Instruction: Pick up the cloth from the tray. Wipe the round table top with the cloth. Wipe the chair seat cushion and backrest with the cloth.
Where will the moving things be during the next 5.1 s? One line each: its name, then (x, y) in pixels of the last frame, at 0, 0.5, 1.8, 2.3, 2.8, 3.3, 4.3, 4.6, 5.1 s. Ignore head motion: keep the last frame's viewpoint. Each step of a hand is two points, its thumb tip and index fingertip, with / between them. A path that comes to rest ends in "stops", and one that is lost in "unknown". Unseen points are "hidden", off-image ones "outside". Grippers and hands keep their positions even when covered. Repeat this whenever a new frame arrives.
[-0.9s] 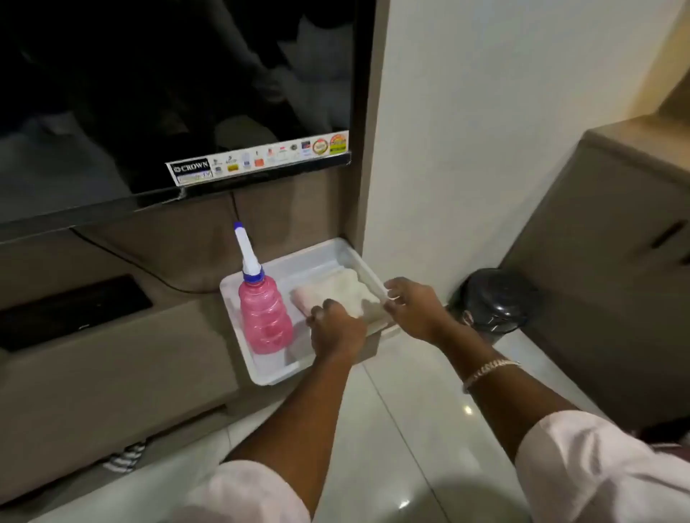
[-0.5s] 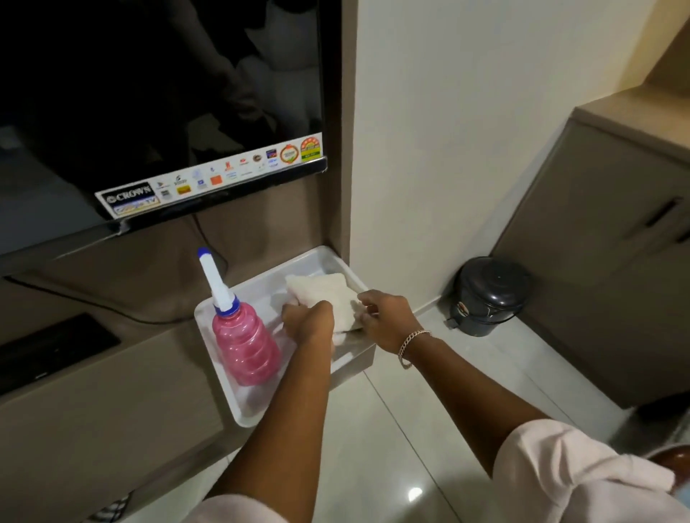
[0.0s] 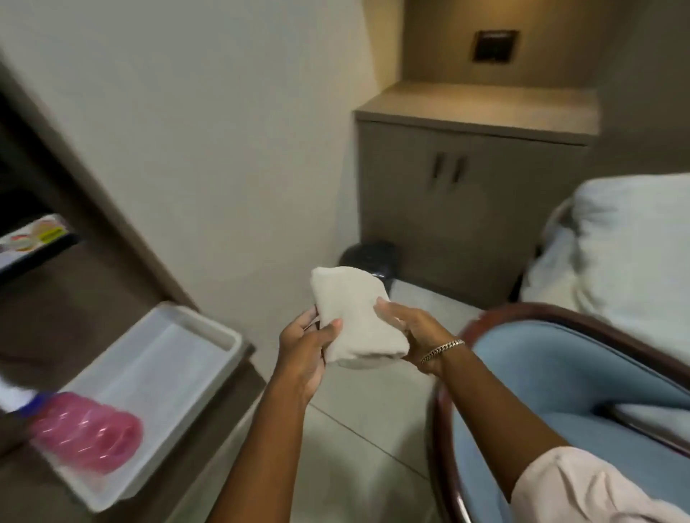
folded white cloth: (355, 316) outside outside outside outside outside outside outside (641, 515)
left hand: (343, 326)/(332, 309) outside outside outside outside outside outside outside outside
right hand: (372, 306)/(368, 315) outside outside outside outside outside outside outside outside/(596, 483)

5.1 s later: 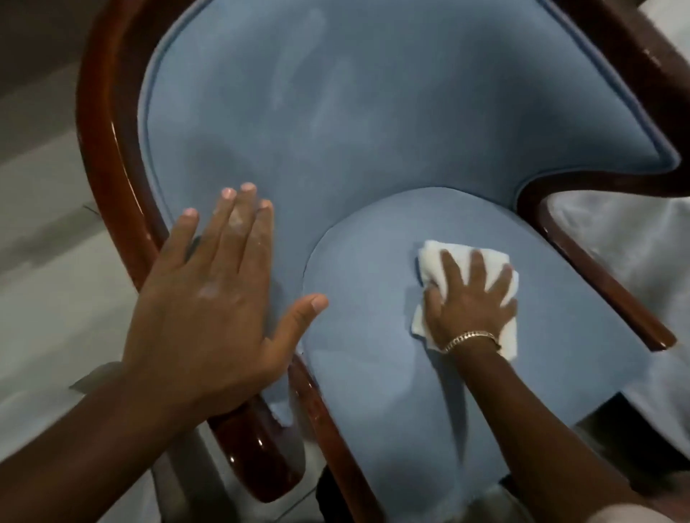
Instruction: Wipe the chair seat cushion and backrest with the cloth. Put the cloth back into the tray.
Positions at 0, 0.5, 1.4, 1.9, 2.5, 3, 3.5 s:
folded white cloth: (467, 298) (450, 272) (368, 378) (257, 205) (269, 41) (225, 51) outside
left hand: (314, 292)/(257, 207) (304, 283)/(247, 208) (242, 265)/(226, 190) outside outside outside outside
right hand: (426, 290)/(443, 255) (406, 257)/(430, 229) (330, 360)/(331, 338) (242, 167)/(269, 154) (259, 5)/(315, 2) (240, 5)/(277, 19) outside

